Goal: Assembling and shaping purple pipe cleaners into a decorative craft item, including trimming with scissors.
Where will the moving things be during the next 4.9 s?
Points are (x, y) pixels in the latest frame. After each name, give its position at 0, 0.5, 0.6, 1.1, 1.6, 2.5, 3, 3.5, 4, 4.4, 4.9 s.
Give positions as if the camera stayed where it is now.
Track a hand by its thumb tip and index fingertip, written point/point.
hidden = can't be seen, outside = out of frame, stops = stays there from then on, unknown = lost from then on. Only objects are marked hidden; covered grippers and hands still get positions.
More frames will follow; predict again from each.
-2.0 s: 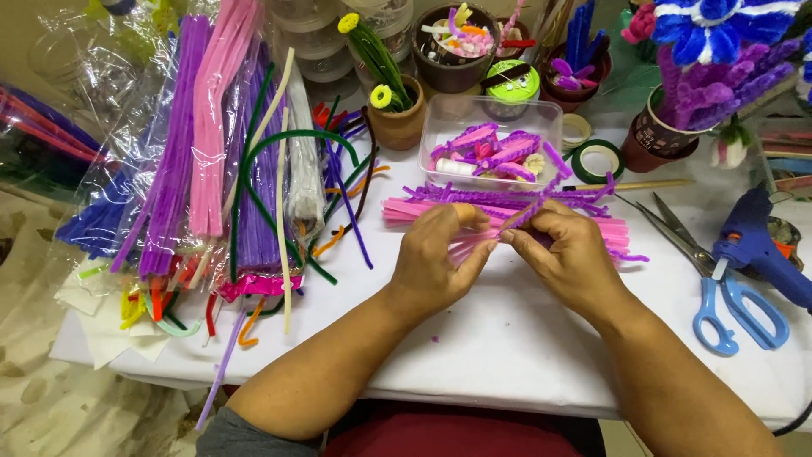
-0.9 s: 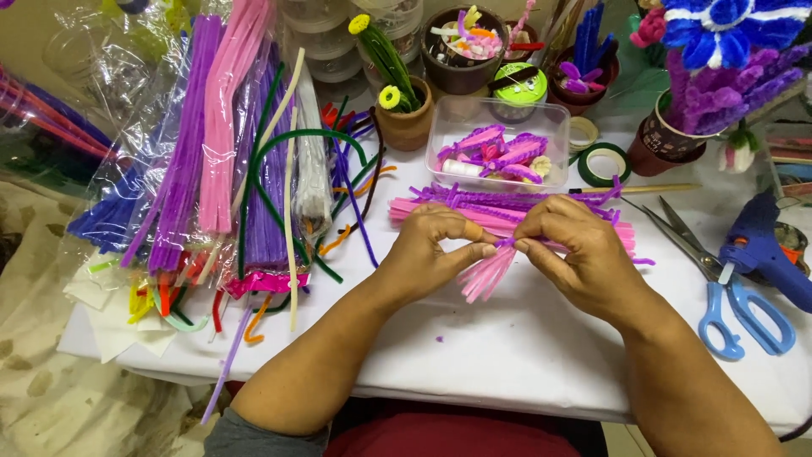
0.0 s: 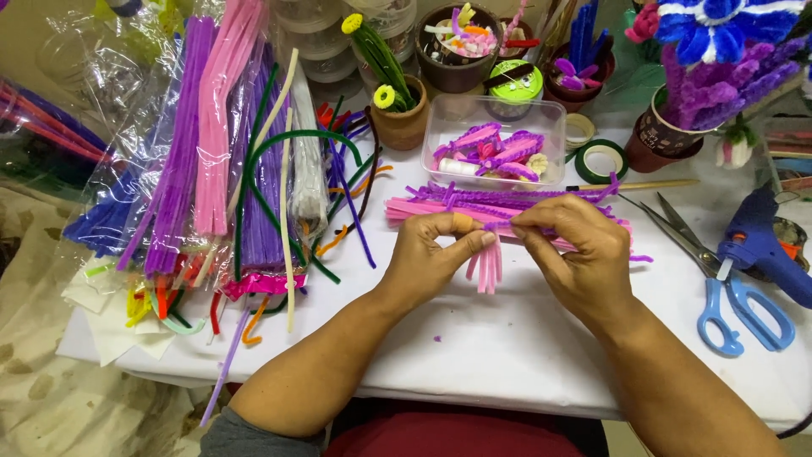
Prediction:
pink and purple pipe cleaner petal: (488, 249) (489, 240) (490, 239) (496, 229) (489, 224) (480, 221) (476, 216) (473, 216) stops
left hand: (494, 238)/(492, 233) (491, 221)/(490, 219) (488, 221)/(487, 221) (490, 219)/(493, 212) (496, 222)/(491, 209) (482, 211)/(476, 201) (493, 220)/(485, 210) stops
right hand: (517, 224)/(511, 222) (504, 229)/(498, 221) (503, 232)/(497, 221) (501, 230)/(504, 213) (481, 239)/(490, 211) (476, 244)/(485, 209) (483, 240)/(489, 211) (487, 237)/(488, 218) (490, 236)/(496, 222) (489, 233)/(484, 222) (485, 235)/(487, 221)

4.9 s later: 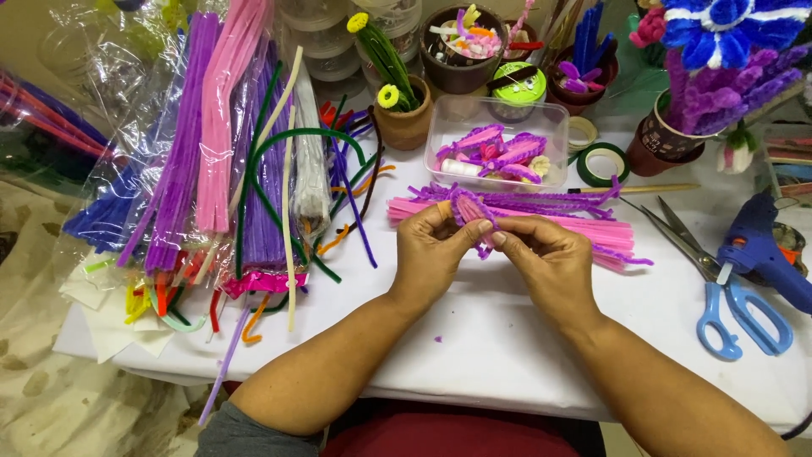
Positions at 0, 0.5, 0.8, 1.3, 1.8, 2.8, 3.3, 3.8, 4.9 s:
pink and purple pipe cleaner petal: (472, 213) (470, 209) (471, 209) (476, 206) (492, 200) (477, 206) (472, 205) (463, 213) (474, 248)
left hand: (498, 223)/(488, 215) (487, 215)/(479, 211) (489, 215)/(480, 214) (463, 200)/(480, 196) (493, 219)/(495, 211) (496, 228)/(479, 227) (496, 224)/(483, 218) (495, 225)/(485, 213) (476, 255)/(480, 255)
right hand: (487, 237)/(490, 223) (481, 240)/(494, 223) (479, 236)/(491, 222) (491, 230)/(504, 220) (497, 221)/(514, 211) (487, 230)/(495, 220) (487, 241)/(496, 222) (493, 234)/(491, 225) (489, 248)/(486, 246)

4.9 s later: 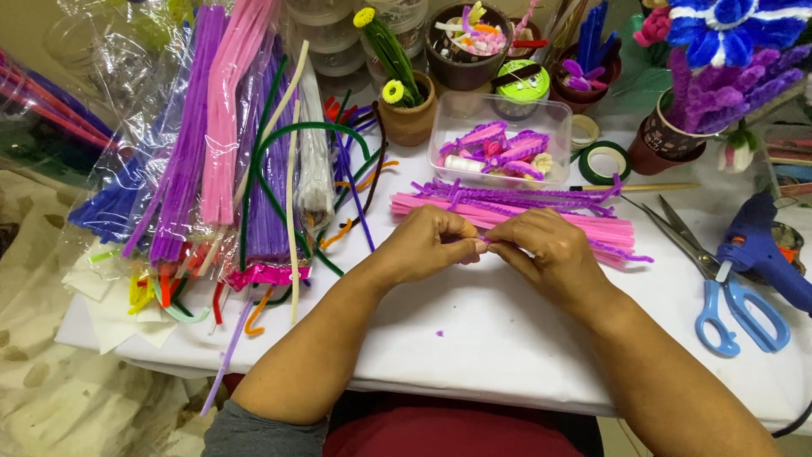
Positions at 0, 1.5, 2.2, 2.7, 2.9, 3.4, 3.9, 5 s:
pink and purple pipe cleaner petal: (477, 242) (497, 271) (494, 268) (483, 263) (473, 231) (489, 224) (482, 227) (482, 267)
left hand: (479, 249)/(483, 250) (495, 272)/(499, 276) (495, 270)/(494, 283) (476, 261)/(470, 273) (473, 234)/(477, 237) (483, 227)/(478, 233) (486, 225)/(483, 229) (477, 262)/(465, 278)
right hand: (492, 243)/(489, 240) (501, 262)/(505, 274) (494, 263)/(499, 274) (492, 263)/(497, 266) (495, 250)/(508, 268) (500, 237)/(512, 227) (503, 233)/(508, 242) (488, 269)/(495, 273)

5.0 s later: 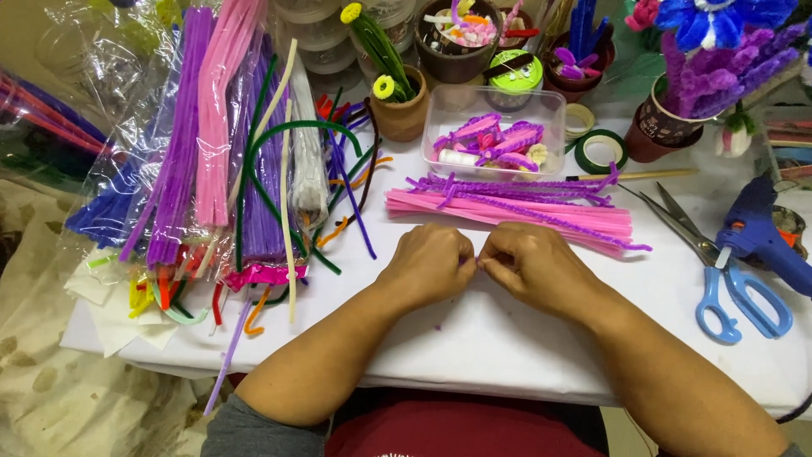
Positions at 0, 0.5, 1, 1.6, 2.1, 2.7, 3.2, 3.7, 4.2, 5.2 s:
pink and purple pipe cleaner petal: (477, 261) (478, 225) (482, 228) (494, 228) (479, 230) (484, 237) (487, 250) (499, 217) stops
left hand: (472, 256)/(461, 273) (488, 225)/(492, 236) (489, 229)/(491, 233) (488, 226)/(480, 237) (482, 235)/(484, 238) (486, 235)/(490, 246) (494, 238)/(503, 258) (500, 234)/(498, 229) (493, 219)/(489, 227) (514, 239)/(508, 227)
right hand: (483, 263)/(491, 267) (491, 233)/(498, 236) (498, 239)/(503, 230) (504, 234)/(503, 233) (510, 216)/(508, 212) (490, 240)/(491, 224) (496, 241)/(491, 232) (518, 201)/(517, 207) (520, 198)/(523, 204) (507, 208)/(510, 206)

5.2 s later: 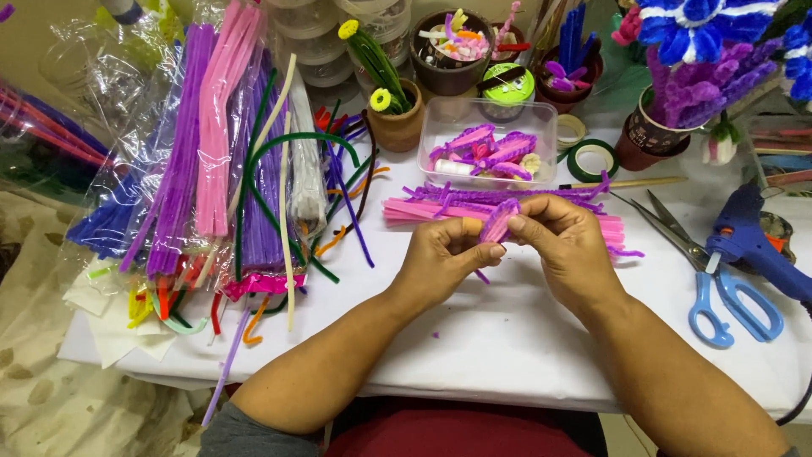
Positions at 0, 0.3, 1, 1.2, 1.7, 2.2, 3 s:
pink and purple pipe cleaner petal: (497, 225) (493, 223) (497, 229) (496, 228) (496, 224) (500, 221) (469, 155)
left hand: (509, 249)/(503, 237) (499, 245)/(493, 240) (501, 251)/(495, 244) (495, 246)/(493, 248) (491, 243)/(489, 247) (494, 241)/(488, 243) (468, 188)/(459, 176)
right hand: (502, 218)/(504, 216) (501, 219)/(506, 220) (505, 209)/(507, 206) (501, 207)/(505, 204) (504, 203)/(509, 201) (499, 218)/(505, 194) (554, 179)/(554, 167)

